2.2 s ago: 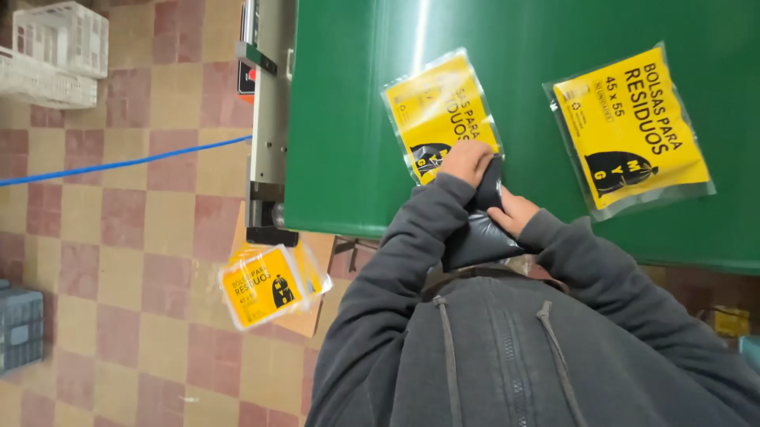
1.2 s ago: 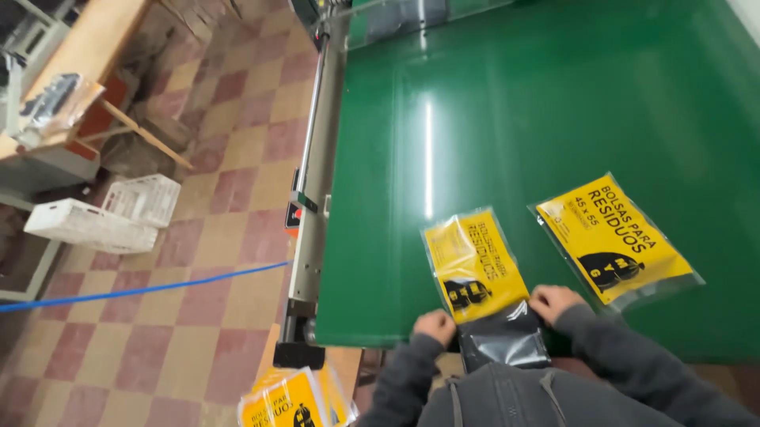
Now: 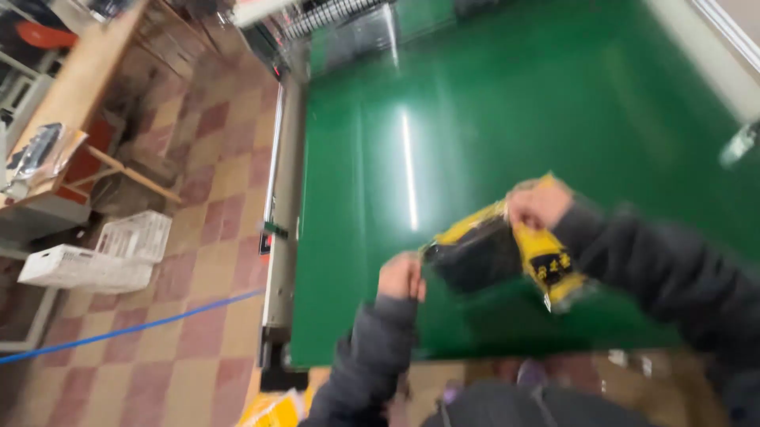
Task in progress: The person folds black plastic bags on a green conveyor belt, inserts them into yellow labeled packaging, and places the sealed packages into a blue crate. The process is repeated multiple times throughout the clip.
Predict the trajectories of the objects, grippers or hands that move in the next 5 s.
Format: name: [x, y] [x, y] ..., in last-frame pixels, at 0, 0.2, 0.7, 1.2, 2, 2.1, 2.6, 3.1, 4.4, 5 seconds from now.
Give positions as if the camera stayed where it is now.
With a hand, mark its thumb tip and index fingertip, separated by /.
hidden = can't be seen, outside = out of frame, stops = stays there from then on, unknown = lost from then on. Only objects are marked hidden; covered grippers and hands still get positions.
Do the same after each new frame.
yellow labeled package: [473, 228] [502, 190] [541, 240] [550, 245] outside outside outside outside outside outside
yellow labeled package: [556, 255] [556, 255] hidden hidden hidden hidden outside outside hidden hidden
left hand: [406, 257]/[415, 275] [442, 228]/[449, 241] [566, 242]/[553, 210] [596, 270]/[574, 217] outside outside outside outside unknown
right hand: [515, 206]/[517, 220] [552, 171]/[550, 183] [607, 267]/[619, 269] [611, 274]/[617, 271] outside unknown

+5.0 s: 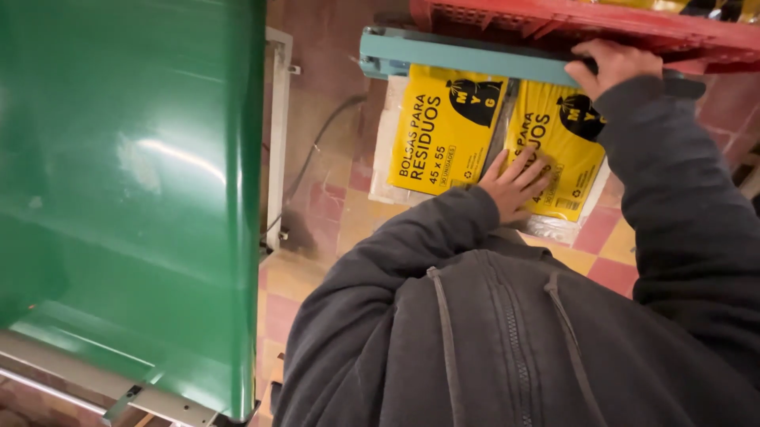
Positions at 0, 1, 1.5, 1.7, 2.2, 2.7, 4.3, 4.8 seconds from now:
yellow labeled package: [449, 130] [444, 129] [433, 131] [433, 131] [433, 131] [422, 164] outside hidden
yellow labeled package: [555, 154] [539, 146] [531, 141] [527, 143] [543, 166] [498, 218] hidden hidden
teal heat sealer: [528, 65] [525, 70] [526, 68] [526, 67] [527, 65] [515, 94] [515, 94] hidden
left hand: [530, 216]/[549, 172] [470, 149]/[434, 106] [547, 167]/[530, 108] [551, 183]/[535, 120] [485, 231]/[480, 188] [377, 189]/[344, 159] outside outside

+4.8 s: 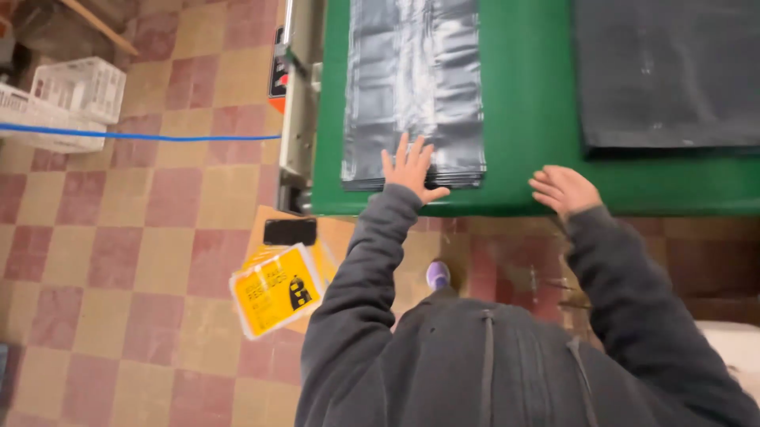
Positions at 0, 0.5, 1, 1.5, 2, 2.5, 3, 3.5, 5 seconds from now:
stack of black plastic bags: [413, 83] [400, 80] [402, 89] [444, 100] [434, 126] [437, 98] [436, 122] [433, 122] [430, 127]
stack of black plastic bags: [667, 71] [667, 71] [667, 71] [667, 71] [667, 71] [667, 71] [667, 71] [667, 71] [566, 109]
left hand: [447, 191]/[428, 145] [424, 184]/[405, 151] [411, 182]/[395, 151] [384, 126]/[381, 127] [374, 134]/[370, 140] [383, 125]/[375, 139] [365, 123]/[364, 128] [422, 143]/[406, 110] [576, 160]/[580, 116]
right hand: [558, 168]/[548, 167] [460, 136]/[480, 143] [446, 140]/[456, 153] [534, 116]/[544, 133] [449, 82]/[461, 74] [462, 49]/[464, 41] [474, 139]/[473, 121] [432, 124]/[441, 90] [658, 137]/[703, 137]

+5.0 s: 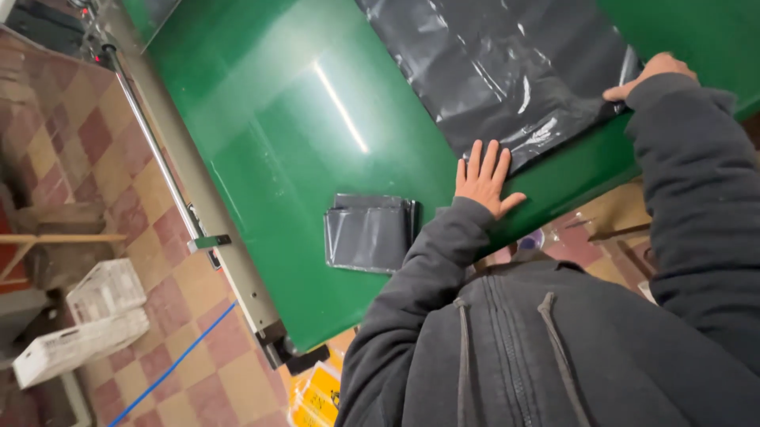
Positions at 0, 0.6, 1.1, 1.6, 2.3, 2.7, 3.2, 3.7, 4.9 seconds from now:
stack of black plastic bags: [505, 65] [531, 78] [509, 78] [507, 78] [522, 96] [525, 109] [526, 106] [554, 127] hidden
left hand: [525, 197]/[506, 149] [501, 194]/[495, 185] [447, 107]/[439, 107] [432, 117]/[422, 117] [447, 105]/[431, 86] [505, 133]/[481, 94] [495, 186]/[492, 179] [497, 118]/[496, 126] [381, 323]/[378, 321]
right hand: [611, 95]/[664, 71] [666, 87]/[648, 91] unknown

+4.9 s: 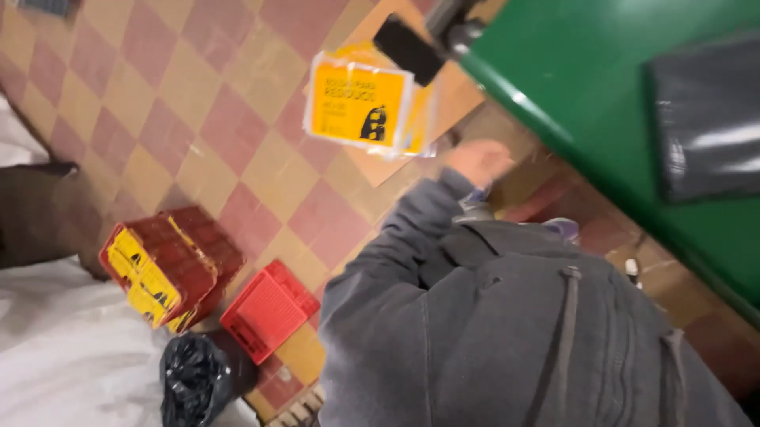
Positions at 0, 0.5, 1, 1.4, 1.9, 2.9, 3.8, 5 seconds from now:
stack of black plastic bags: [710, 119] [710, 119] [710, 119] [710, 119] [710, 119] [710, 119] [710, 119] outside
yellow labeled package: [356, 104] [369, 109] [576, 34] outside outside outside outside outside
left hand: [509, 163]/[505, 156] [408, 117]/[403, 117] [601, 107]/[604, 102] outside outside outside outside/[757, 211] outside

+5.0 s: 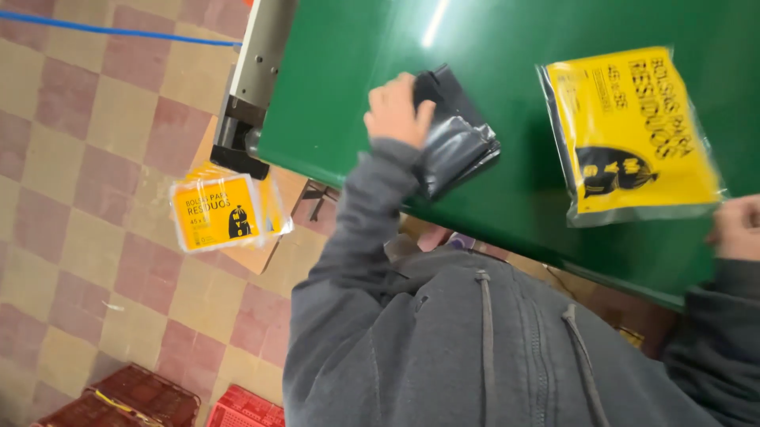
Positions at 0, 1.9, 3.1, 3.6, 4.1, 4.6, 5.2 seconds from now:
stack of black plastic bags: [449, 133] [510, 172] [441, 195] [432, 193] [435, 179] [436, 181] [505, 136]
yellow labeled package: [629, 134] hidden [617, 158] stops
yellow labeled package: [216, 212] [230, 193] [435, 77] [422, 65] [440, 73] [447, 83] [514, 117]
left hand: [432, 104]/[418, 83] [244, 193]/[246, 191] [466, 138]/[464, 119] [468, 115]/[471, 108] [396, 131]/[391, 122] [391, 140]/[389, 143] [433, 117]/[422, 135]
right hand: [736, 220]/[730, 226] [522, 177]/[521, 165] [471, 193]/[480, 174] [451, 180]/[463, 159] [481, 142]/[487, 135] [481, 147]/[480, 151] [576, 136]/[566, 151]

